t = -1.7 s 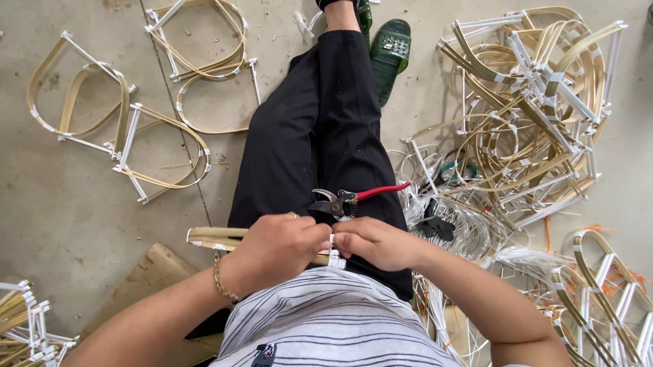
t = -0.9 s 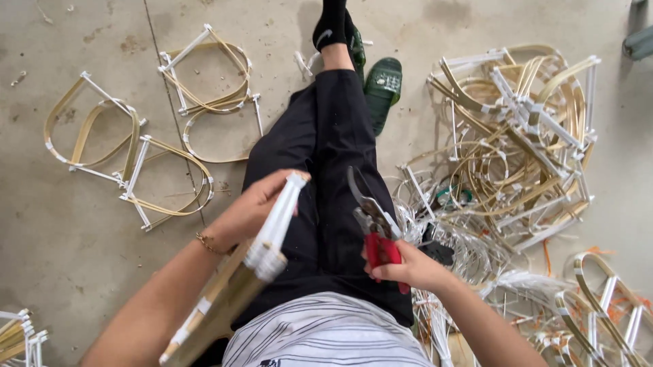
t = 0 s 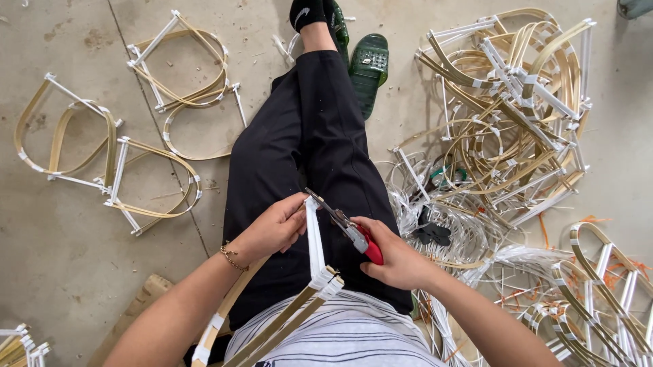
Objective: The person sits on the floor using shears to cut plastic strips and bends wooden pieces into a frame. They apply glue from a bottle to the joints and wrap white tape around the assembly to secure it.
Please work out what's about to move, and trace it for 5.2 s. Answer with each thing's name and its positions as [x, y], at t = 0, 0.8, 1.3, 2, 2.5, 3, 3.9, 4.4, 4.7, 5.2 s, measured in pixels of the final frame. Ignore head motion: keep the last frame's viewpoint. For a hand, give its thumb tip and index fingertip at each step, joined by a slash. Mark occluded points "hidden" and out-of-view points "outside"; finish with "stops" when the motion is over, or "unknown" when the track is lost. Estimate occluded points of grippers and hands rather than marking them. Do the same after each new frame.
red-handled pruning shears: [350, 228] [322, 238] stops
U-shaped bamboo frame with white crossbar: [273, 291] [144, 170] [152, 148] stops
U-shaped bamboo frame with white crossbar: hidden hidden [438, 163] [329, 167] [400, 185] [395, 190] [430, 258] [428, 270] [371, 196] [370, 152]
left hand: [307, 210]/[317, 216] [97, 194]/[92, 199] [247, 180]/[255, 174] [294, 194]/[300, 177] [329, 238]/[323, 202] [335, 244]/[330, 209] [345, 290]/[347, 280] [361, 314]/[386, 302] [329, 273]/[325, 263] [350, 232]/[328, 183]
right hand: [364, 269]/[352, 217] [345, 253]/[348, 213] [448, 170]/[446, 169] [356, 253]/[360, 202] [392, 196]/[392, 180] [390, 202]/[386, 186] [391, 199]/[393, 183] [421, 194]/[395, 195] [397, 187]/[393, 169] [358, 200]/[357, 177]

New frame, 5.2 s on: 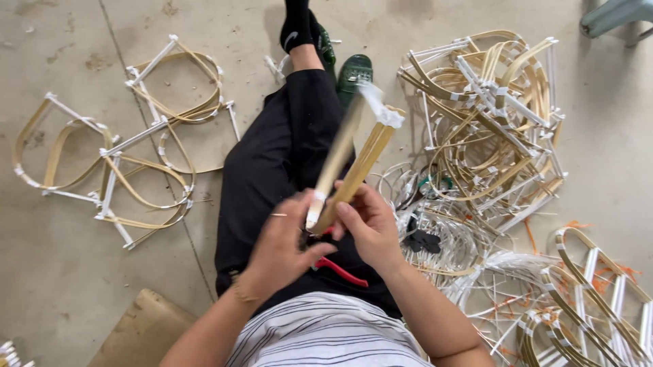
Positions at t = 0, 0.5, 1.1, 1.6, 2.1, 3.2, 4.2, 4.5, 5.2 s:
U-shaped bamboo frame with white crossbar: [352, 163] [384, 203] [374, 200] [216, 147] [179, 185] [184, 172] [173, 179] [176, 177] [274, 174]
tiny bamboo sliver: hidden hidden hidden hidden hidden hidden [370, 159] [379, 165] [338, 188]
left hand: [333, 240]/[309, 192] [299, 203]/[314, 186] [297, 193]/[301, 174] [240, 170]/[252, 169] [223, 189]/[236, 190] [229, 180]/[244, 180] [226, 188]/[241, 186] [233, 185]/[246, 182] [280, 187]/[298, 186]
right hand: [343, 209]/[342, 188] [409, 255]/[422, 236] [430, 210]/[443, 172] [407, 179]/[405, 173] [382, 172]/[383, 169] [371, 194]/[371, 191] [376, 166]/[374, 162] [382, 172]/[378, 170] [344, 189]/[347, 178]

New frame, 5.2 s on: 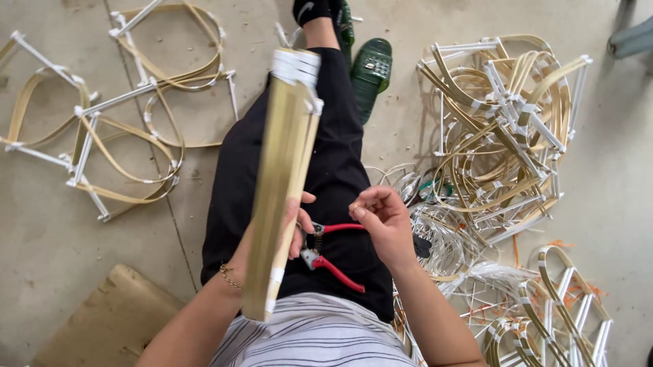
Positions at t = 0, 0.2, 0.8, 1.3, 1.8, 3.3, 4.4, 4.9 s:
U-shaped bamboo frame with white crossbar: [284, 183] [317, 203] [358, 196] [348, 214] [341, 218] [349, 193] [369, 198] [368, 185]
tiny bamboo sliver: [352, 207] [345, 209] [346, 211] [330, 205] [315, 199] hidden [309, 204] [309, 204]
left hand: [289, 200]/[308, 200] [297, 204]/[316, 207] [312, 201]/[327, 192] [280, 193]/[280, 176] [292, 211]/[293, 181] [308, 213]/[306, 199] stops
right hand: [359, 209]/[364, 198] [350, 213]/[355, 206] [351, 216]/[354, 202] [466, 225]/[467, 226] [321, 202]/[316, 198] [323, 213]/[333, 205] [317, 213]/[336, 202] [315, 210]/[325, 207]

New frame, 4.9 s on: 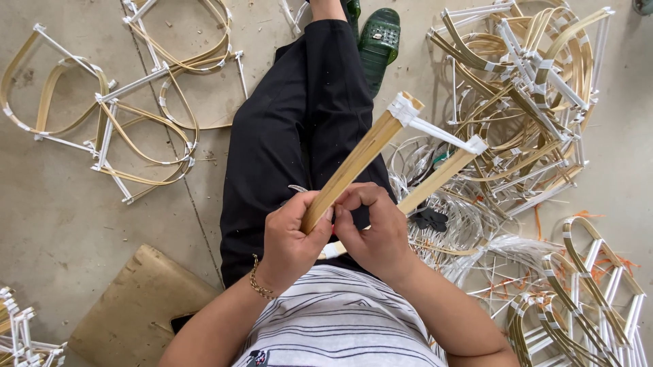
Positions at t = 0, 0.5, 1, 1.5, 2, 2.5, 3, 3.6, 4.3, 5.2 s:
U-shaped bamboo frame with white crossbar: [393, 181] [388, 185] [393, 193] [393, 195] [388, 187] [398, 192] [376, 178] [369, 167] [372, 165] [375, 170]
tiny bamboo sliver: [333, 202] [333, 202] [333, 202] [333, 202] hidden hidden hidden [351, 201] [352, 206] hidden
left hand: [332, 209]/[330, 200] [331, 209]/[333, 206] [331, 208]/[334, 208] [333, 200]/[338, 202] [336, 203]/[342, 199] [342, 211]/[346, 199] [343, 210]/[346, 177] [344, 212]/[337, 172] [347, 217]/[338, 174] [352, 222]/[341, 177]
right hand: [339, 207]/[350, 204] [340, 209]/[356, 193] [350, 207]/[355, 195] [342, 209]/[341, 200] [345, 199]/[345, 195] [354, 194]/[356, 186] [354, 198]/[356, 194] [355, 200]/[360, 196] [356, 202]/[363, 200] [362, 210]/[365, 203]

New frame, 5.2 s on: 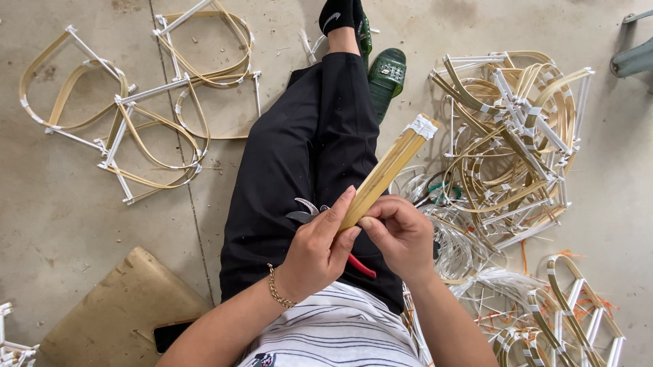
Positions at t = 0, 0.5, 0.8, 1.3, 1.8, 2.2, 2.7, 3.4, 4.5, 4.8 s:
U-shaped bamboo frame with white crossbar: [380, 183] [395, 199] [395, 201] [396, 200] [393, 194] [392, 190] [401, 202] [385, 194] [376, 179] [379, 179]
left hand: [358, 230]/[349, 188] [355, 230]/[355, 189] [353, 225]/[354, 190] [349, 223]/[356, 189] [353, 223]/[355, 188] [353, 223]/[352, 184] [348, 221]/[358, 190] [346, 217]/[344, 184] [352, 215]/[347, 177] [353, 215]/[348, 178]
right hand: [365, 222]/[369, 215] [364, 221]/[363, 212] [360, 212]/[361, 209] [357, 213]/[356, 206] [361, 211]/[358, 206] [364, 212]/[362, 207] [362, 212]/[359, 207] [352, 208]/[352, 203] [359, 206]/[351, 207] [359, 206]/[351, 207]

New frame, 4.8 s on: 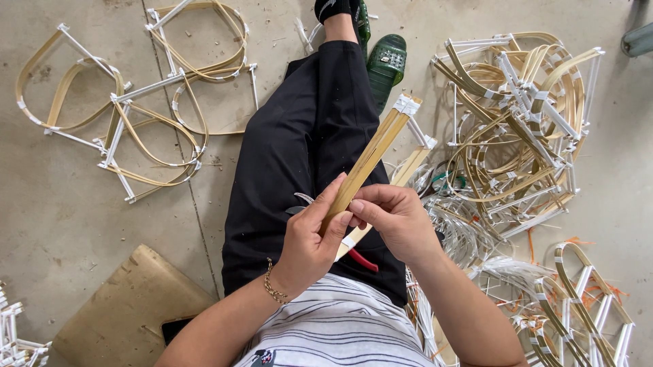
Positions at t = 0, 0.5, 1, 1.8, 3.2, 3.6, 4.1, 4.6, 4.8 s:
U-shaped bamboo frame with white crossbar: [375, 175] [378, 174] [385, 185] [381, 181] [313, 159] [305, 154] [310, 135] [316, 133] [322, 134]
left hand: [348, 214]/[343, 175] [349, 216]/[343, 176] [345, 215]/[347, 177] [350, 216]/[347, 178] [344, 213]/[345, 213] [340, 210]/[340, 202] [338, 209]/[330, 202] stops
right hand: [356, 203]/[348, 204] [357, 203]/[346, 204] [357, 205]/[346, 202] [359, 204]/[350, 202] [358, 204]/[349, 203] [354, 202]/[343, 203] [350, 206]/[338, 201] [344, 208]/[337, 202] [342, 210]/[339, 202]

